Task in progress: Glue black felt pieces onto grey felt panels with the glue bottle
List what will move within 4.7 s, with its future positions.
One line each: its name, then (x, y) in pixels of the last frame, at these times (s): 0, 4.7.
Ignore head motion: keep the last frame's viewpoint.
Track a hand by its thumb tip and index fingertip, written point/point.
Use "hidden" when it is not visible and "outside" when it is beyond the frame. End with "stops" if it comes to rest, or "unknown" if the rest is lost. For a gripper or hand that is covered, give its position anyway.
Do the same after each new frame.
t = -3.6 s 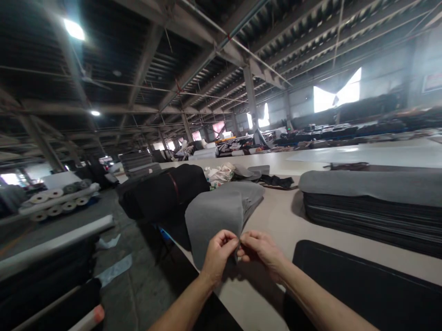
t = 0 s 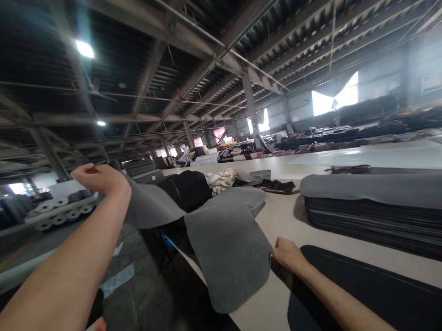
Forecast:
grey felt panel: (148, 204) outside
left hand: (102, 169)/(95, 165) (309, 264)/(301, 264)

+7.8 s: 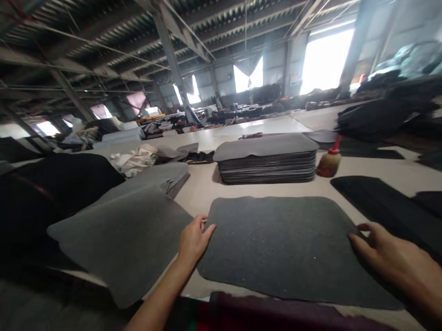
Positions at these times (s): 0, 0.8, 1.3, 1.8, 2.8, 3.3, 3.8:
grey felt panel: (282, 246) (270, 243) (278, 245) (275, 247) (277, 251) (273, 189) (268, 112)
left hand: (211, 224)/(206, 220) (260, 231)/(255, 210) (247, 220)/(239, 206) (265, 224)/(265, 208) (224, 286)/(237, 274) unknown

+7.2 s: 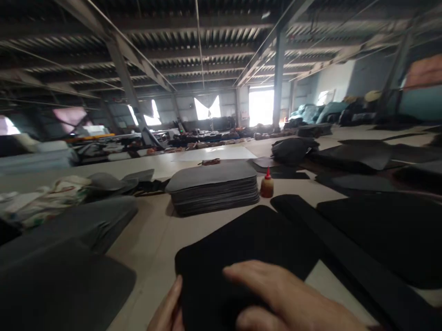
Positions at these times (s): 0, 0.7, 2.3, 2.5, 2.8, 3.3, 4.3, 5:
black felt piece: (249, 262) (244, 275) (237, 266) stops
glue bottle with red nozzle: (267, 186) (267, 186) hidden hidden (257, 234) (212, 282) (188, 295) (191, 232)
right hand: (239, 304)/(220, 273) (273, 295)/(265, 278) unknown

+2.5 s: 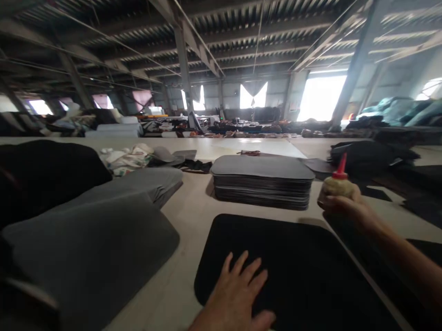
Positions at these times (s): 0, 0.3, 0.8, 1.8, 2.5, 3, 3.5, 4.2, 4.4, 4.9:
glue bottle with red nozzle: hidden (313, 246) (263, 277) (236, 278) (235, 217) (251, 208) (322, 215) (391, 250) (436, 286) outside
left hand: (272, 321)/(270, 274) outside/(282, 299) outside/(286, 298) outside/(290, 305) outside/(288, 311) outside/(288, 307) (257, 303)/(255, 270) (250, 293)/(248, 241) (249, 292)/(248, 241) (246, 280)/(248, 242)

